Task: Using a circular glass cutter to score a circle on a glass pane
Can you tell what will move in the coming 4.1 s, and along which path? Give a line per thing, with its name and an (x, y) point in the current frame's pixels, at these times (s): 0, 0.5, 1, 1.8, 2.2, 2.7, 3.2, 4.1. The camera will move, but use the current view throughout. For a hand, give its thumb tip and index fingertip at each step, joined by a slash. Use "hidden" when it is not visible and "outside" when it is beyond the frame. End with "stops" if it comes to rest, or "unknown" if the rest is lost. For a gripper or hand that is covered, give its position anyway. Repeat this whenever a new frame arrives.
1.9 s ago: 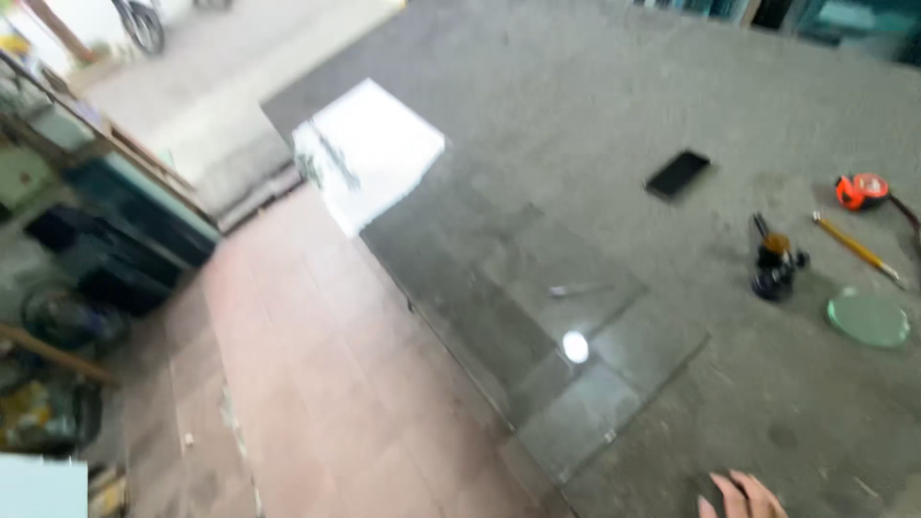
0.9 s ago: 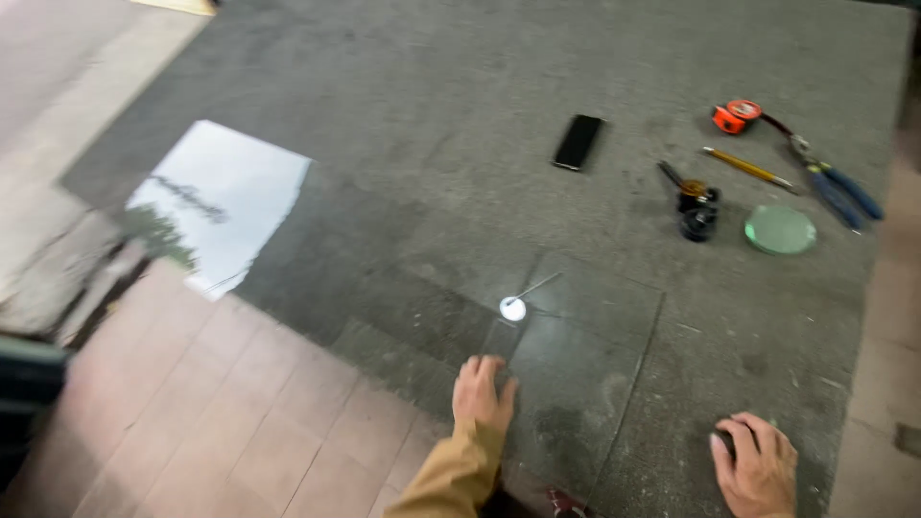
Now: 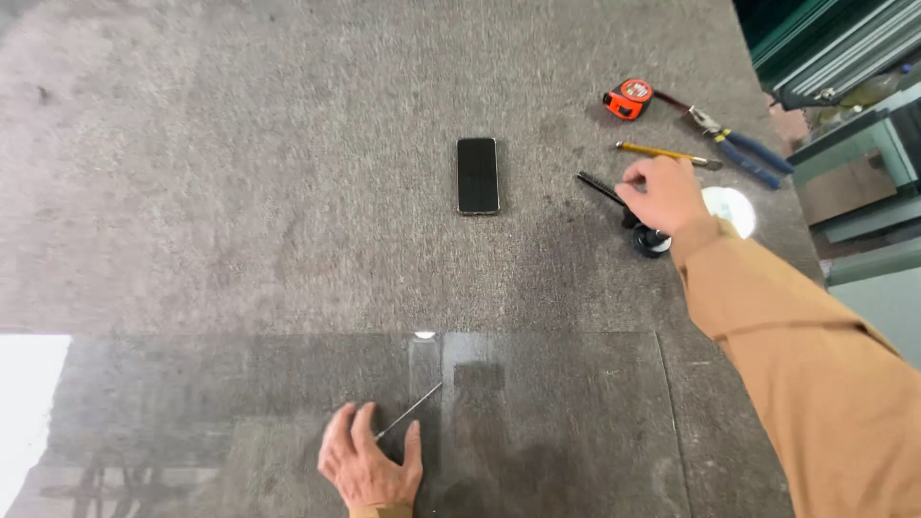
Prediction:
black circular glass cutter with amber knob: (633, 217) (645, 220) (698, 386) (661, 423) (647, 411) (648, 389) (649, 397) (649, 347)
left hand: (407, 421)/(367, 402) (404, 420)/(341, 392) (615, 434)/(581, 362) (652, 436)/(632, 376) (601, 408)/(636, 365) (629, 393)/(607, 352) (638, 390)/(614, 354) (622, 369)/(602, 347)
right hand: (620, 184)/(622, 187) (631, 185)/(664, 196) (727, 364)/(719, 385) (693, 411)/(684, 417) (693, 394)/(685, 398) (714, 382)/(713, 385) (714, 367)/(713, 360) (645, 282)/(640, 281)

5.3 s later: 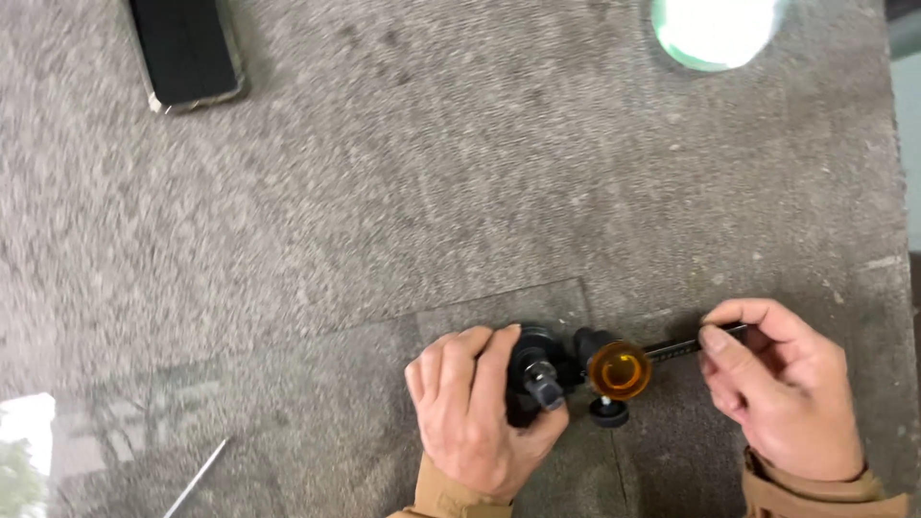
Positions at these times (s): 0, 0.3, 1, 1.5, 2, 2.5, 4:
black circular glass cutter with amber knob: (610, 368) (570, 396) (534, 409) (594, 365) (560, 352) (575, 332) (599, 260)
left hand: (551, 382)/(513, 333) (561, 378)/(515, 324) (462, 368)/(458, 358) (579, 380)/(530, 311) (548, 374)/(516, 316) (550, 376)/(521, 315) (319, 408)/(221, 377)
right hand: (707, 338)/(704, 326) (703, 368)/(708, 352) (687, 368)/(693, 361) (683, 395)/(698, 370) (522, 377)/(539, 347) (513, 328)/(556, 328) (505, 146)/(522, 167)

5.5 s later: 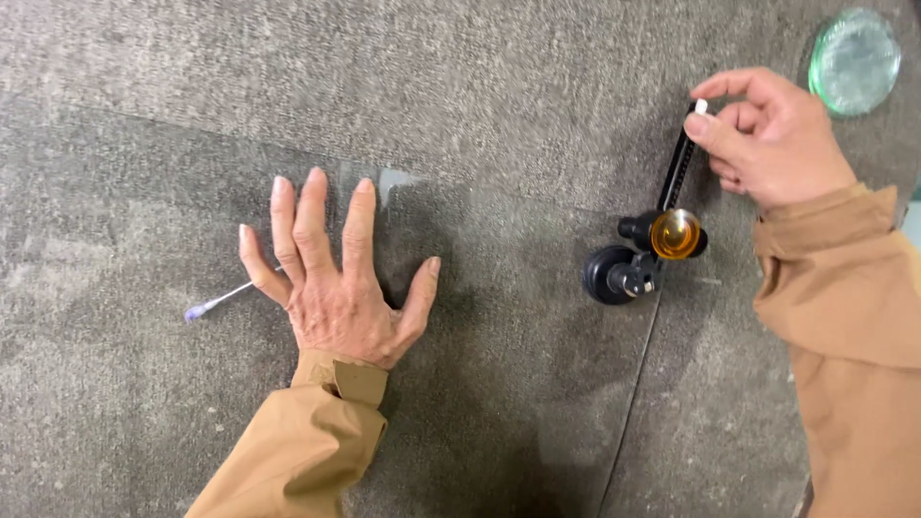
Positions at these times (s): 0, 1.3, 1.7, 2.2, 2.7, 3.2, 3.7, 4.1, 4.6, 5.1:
black circular glass cutter with amber knob: (662, 236) (651, 218) stops
thin swab with purple tip: (237, 291) (646, 367) (649, 270) (640, 316) (569, 243) (571, 237) (630, 303) (552, 281) (533, 300) (186, 236)
left hand: (436, 256)/(365, 183) (451, 388)/(428, 366) (456, 378)/(423, 362) (452, 371)/(421, 354) (381, 272)/(337, 244) (382, 273)/(335, 237) (385, 277)/(337, 238) (385, 274)/(337, 238) (383, 277)/(339, 243) (374, 377)/(368, 342)
right hand: (687, 119)/(696, 100) (646, 411)/(643, 413) (681, 315)/(669, 318) (646, 362)/(638, 364) (555, 277)/(553, 281) (553, 272)/(545, 277) (613, 339)/(604, 348) (542, 319)/(539, 326) (519, 334)/(515, 337) (241, 246)/(251, 247)

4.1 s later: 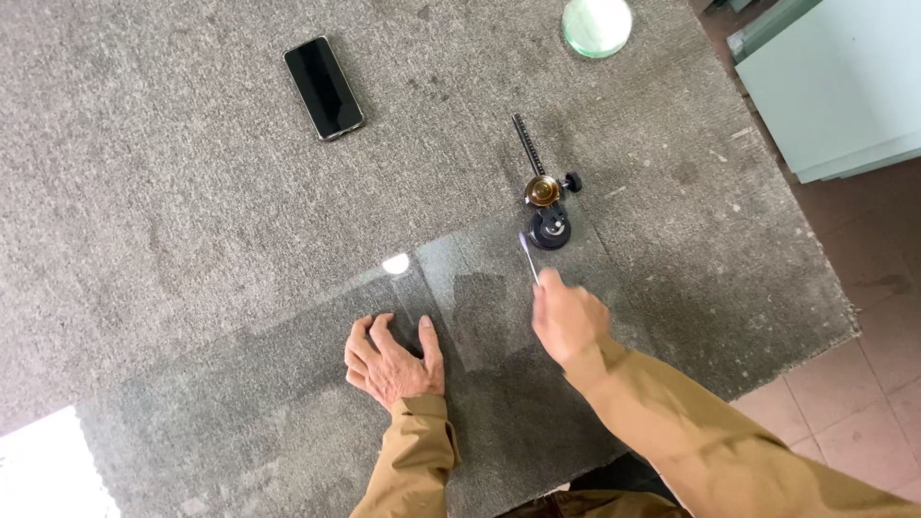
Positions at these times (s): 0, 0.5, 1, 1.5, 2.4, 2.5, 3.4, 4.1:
black circular glass cutter with amber knob: (543, 191) (543, 191) (543, 191) (543, 191) (544, 201) (553, 199) (537, 255) (536, 270)
thin swab with purple tip: (531, 263) (520, 282) (323, 365) (340, 362) stops
left hand: (428, 322)/(391, 319) (426, 323)/(392, 320) (473, 396)/(457, 377) (466, 291)/(441, 283) (475, 278)/(437, 273) (476, 279)/(438, 273) (449, 325)/(409, 316) (461, 350)/(415, 343)
right hand: (537, 289)/(544, 295) (520, 305)/(525, 309) (349, 353)/(353, 349) (550, 146)/(556, 148) (523, 145)/(535, 106) (540, 144)/(551, 102) (516, 300)/(555, 315) (538, 288)/(480, 247)

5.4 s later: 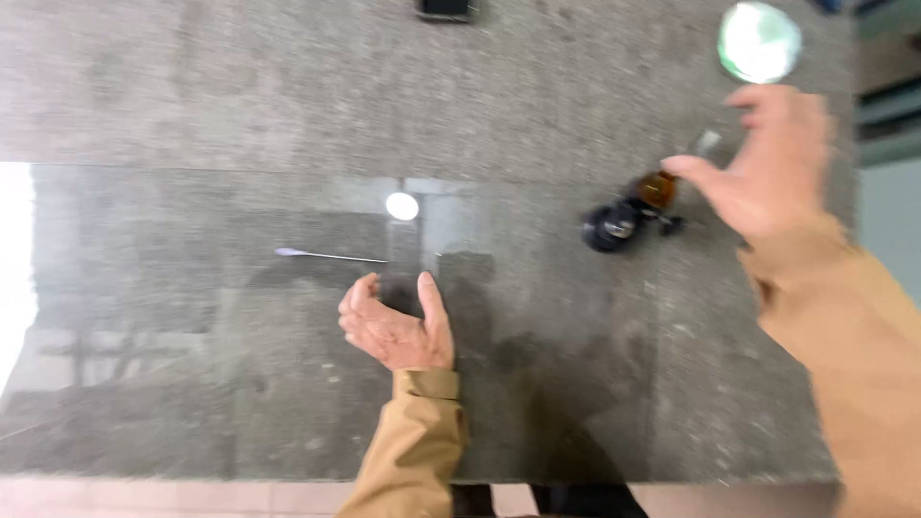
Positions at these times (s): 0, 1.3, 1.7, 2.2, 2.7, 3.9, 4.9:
black circular glass cutter with amber knob: (651, 197) (656, 196) (646, 222) (647, 215) (655, 204) (504, 308) (657, 331)
yellow pen-style glass cutter: hidden outside outside outside outside (663, 270) (681, 155)
left hand: (426, 278)/(378, 276) (432, 309)/(392, 298) (637, 271)/(608, 209) (634, 250)/(607, 211) (628, 250)/(605, 221) (507, 334)/(491, 336) (626, 361)/(619, 339)
right hand: (679, 165)/(736, 109) (689, 202)/(688, 200) (612, 239)/(619, 207) (626, 213)/(640, 176) outside (684, 280)/(687, 274) (712, 263)/(685, 265)

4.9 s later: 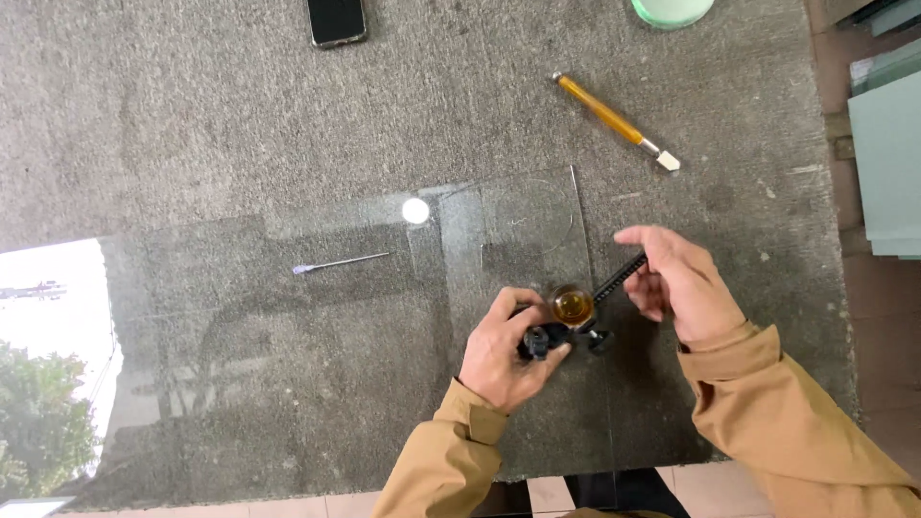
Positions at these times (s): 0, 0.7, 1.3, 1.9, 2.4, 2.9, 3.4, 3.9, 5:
black circular glass cutter with amber knob: (576, 312) (586, 297) (603, 283) (601, 283) (595, 283) (552, 264) (558, 266) (562, 267) (600, 301)
left hand: (562, 345)/(551, 324) (542, 324)/(543, 268) (540, 302)/(543, 268) (566, 303)/(540, 265) (552, 312)/(538, 270) (554, 319)/(530, 274) (545, 313)/(527, 276) (548, 313)/(528, 273) (547, 314)/(536, 272)
right hand: (641, 229)/(621, 234) (655, 284)/(650, 293) (674, 299)/(673, 300) (696, 289)/(683, 293) (689, 261)/(694, 260) (560, 174)/(559, 162) (568, 168)/(571, 156) (584, 173)/(585, 160) (677, 312)/(682, 309)

